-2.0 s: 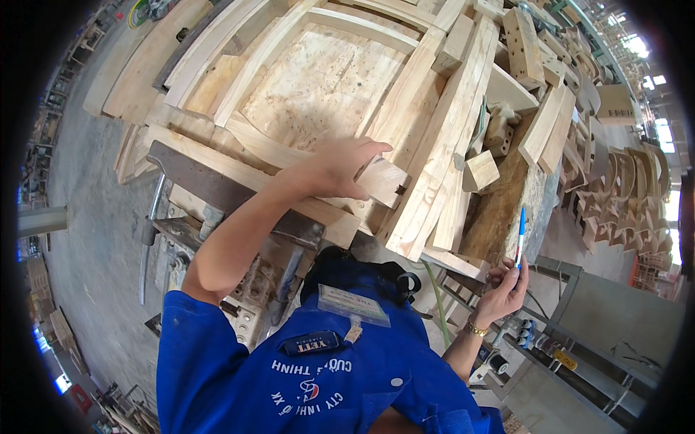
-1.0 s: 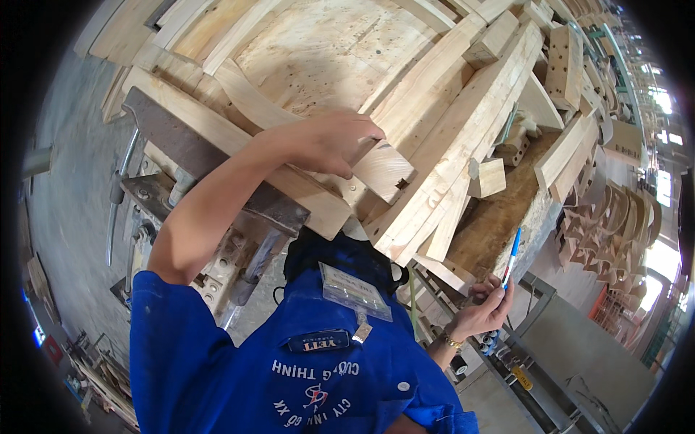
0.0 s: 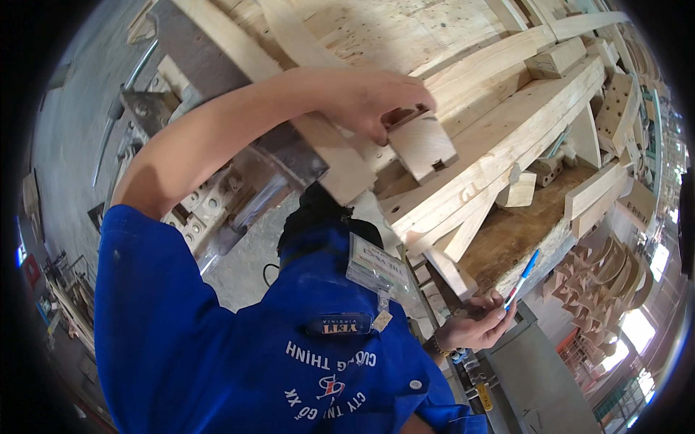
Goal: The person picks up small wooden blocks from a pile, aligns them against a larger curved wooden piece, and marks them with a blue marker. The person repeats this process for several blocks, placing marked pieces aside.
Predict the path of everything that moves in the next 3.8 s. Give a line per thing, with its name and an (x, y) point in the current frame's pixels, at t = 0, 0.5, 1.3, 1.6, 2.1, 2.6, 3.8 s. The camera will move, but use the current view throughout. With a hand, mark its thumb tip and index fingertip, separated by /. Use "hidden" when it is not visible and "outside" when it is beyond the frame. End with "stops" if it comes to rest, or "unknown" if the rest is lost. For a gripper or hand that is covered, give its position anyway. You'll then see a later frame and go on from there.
notched square wooden block: (421, 146) (434, 139) (437, 137) (439, 140) (439, 141) (430, 130) (402, 88)
blue and white marker pen: (520, 280) (530, 281) (537, 278) (536, 278) (533, 273) (529, 271) hidden
left hand: (386, 134)/(435, 112) (397, 138)/(439, 114) (401, 135)/(445, 110) (400, 137)/(446, 111) (405, 138)/(460, 103) (397, 119)/(453, 106) (415, 95)/(452, 66)
right hand: (504, 312)/(513, 298) (510, 311)/(520, 296) (518, 307)/(529, 295) (517, 306)/(527, 295) (517, 299)/(527, 288) (516, 295)/(527, 283) (429, 283)/(445, 274)

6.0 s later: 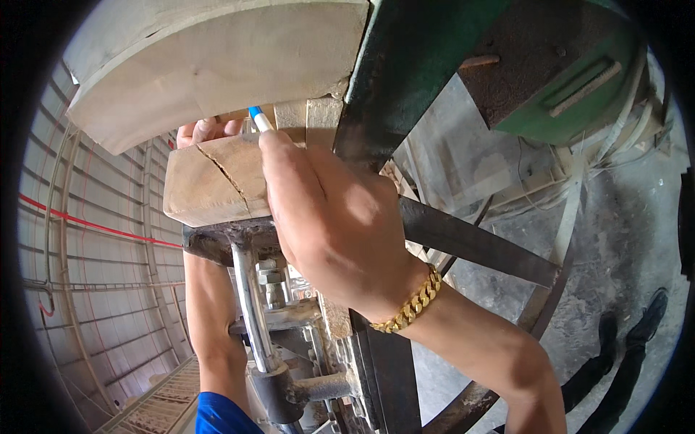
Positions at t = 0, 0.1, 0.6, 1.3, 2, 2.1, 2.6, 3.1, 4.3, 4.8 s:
blue and white marker pen: (263, 123) (260, 125) (258, 110) (263, 113) (266, 116) (266, 113) (261, 131) (272, 126) (271, 121) (369, 210)
left hand: (211, 119)/(208, 107) (208, 121)/(205, 109) (208, 117)/(206, 106) (205, 121)/(207, 109) (201, 121)/(205, 108) (201, 120)/(206, 107) (200, 112)/(208, 99) (199, 99)/(210, 86) (201, 112)/(210, 99) (201, 119)/(205, 104)
right hand: (281, 175)/(268, 130) (284, 179)/(272, 136) (262, 154)/(276, 132) (285, 168)/(271, 119) (282, 174)/(281, 132) (271, 173)/(284, 135) (299, 195)/(299, 146) (297, 187)/(295, 138) (285, 161)/(285, 128) (405, 231)/(394, 184)

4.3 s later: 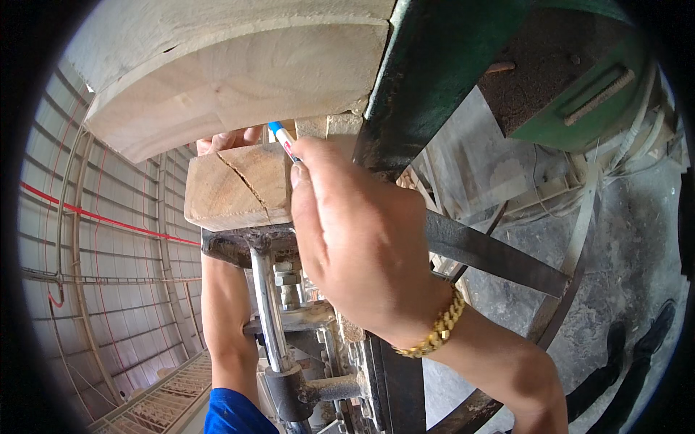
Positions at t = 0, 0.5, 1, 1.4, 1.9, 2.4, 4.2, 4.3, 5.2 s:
notched square wooden block: hidden (246, 127) (252, 114) (277, 101) (261, 89) (261, 81) (260, 80) (258, 83) (168, 80)
blue and white marker pen: (287, 143) (381, 234) (343, 189) (293, 138) (321, 126) (323, 121) (328, 119) (328, 121) hidden
left hand: (218, 125)/(226, 111) (218, 132)/(222, 117) (222, 120)/(222, 101) (257, 114)/(251, 79) (266, 117)/(253, 66) (268, 118)/(253, 64) (265, 118)/(258, 66) (262, 116)/(254, 64) (172, 114)/(195, 81)
right hand: (301, 182)/(301, 150) (415, 255)/(406, 210) (398, 234)/(378, 189) (309, 156)/(313, 141) (329, 143)/(339, 123) (338, 139)/(340, 117) (354, 150)/(342, 116) (364, 159)/(348, 122) unknown

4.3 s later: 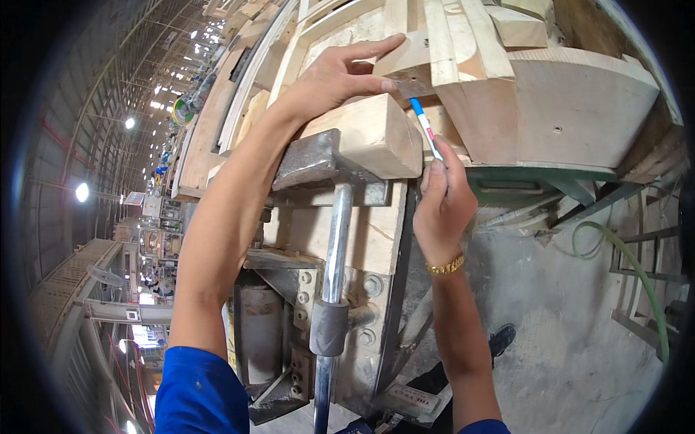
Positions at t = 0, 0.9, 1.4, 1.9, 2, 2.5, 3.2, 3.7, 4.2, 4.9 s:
notched square wooden block: (407, 65) outside hidden hidden hidden hidden hidden hidden hidden hidden
blue and white marker pen: (427, 130) (677, 266) hidden hidden hidden hidden hidden hidden hidden hidden
left hand: (396, 89)/(403, 42) outside/(372, 4) unknown

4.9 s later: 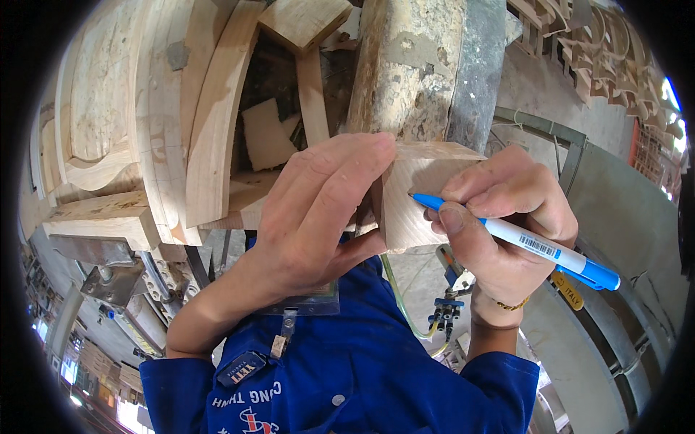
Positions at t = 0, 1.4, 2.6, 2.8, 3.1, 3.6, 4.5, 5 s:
notched square wooden block: (421, 193) (431, 165) stops
blue and white marker pen: (516, 239) (527, 233) (428, 348) (411, 335) (405, 327) (397, 323) (402, 328) (403, 330)
long curved wooden slat: (217, 117) (217, 117) (192, 166) (218, 173) (281, 121) (273, 120) (289, 119) (295, 115)
left hand: (389, 219)/(386, 138) (285, 39)/(297, 7) (336, 323)/(294, 189) (269, 272)/(254, 159) (338, 184)/(320, 103) (338, 172)/(323, 87) (352, 165)/(336, 86) (362, 160)/(343, 92)
right hand: (445, 205)/(479, 208) (499, 225)/(547, 134) (374, 314)/(425, 292) (367, 302)/(405, 282) (359, 289)/(410, 261) (350, 291)/(398, 260) (349, 301)/(398, 266) (348, 304)/(398, 266)

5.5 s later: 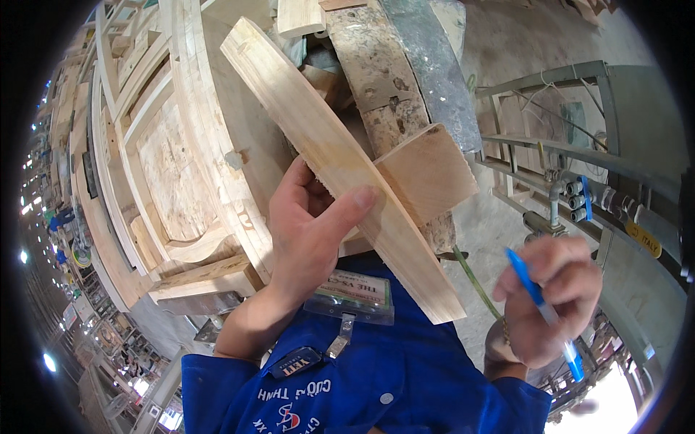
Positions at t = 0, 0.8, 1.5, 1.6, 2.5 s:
notched square wooden block: (428, 174) (428, 174) (493, 269) (516, 315) (522, 395)
blue and white marker pen: (545, 312) (542, 316) (532, 297) (532, 343) (505, 407)
long curved wooden slat: (342, 168) (361, 162) (306, 139) (306, 139) hidden
left hand: (366, 186)/(348, 148) (369, 184)/(357, 148) (439, 305)/(432, 209) (469, 347)/(491, 259) (528, 392)/(533, 384)
right hand: (534, 305)/(536, 274) (501, 292)/(512, 277) (485, 286)/(546, 239) (489, 324)/(563, 306) (512, 397)/(522, 401)

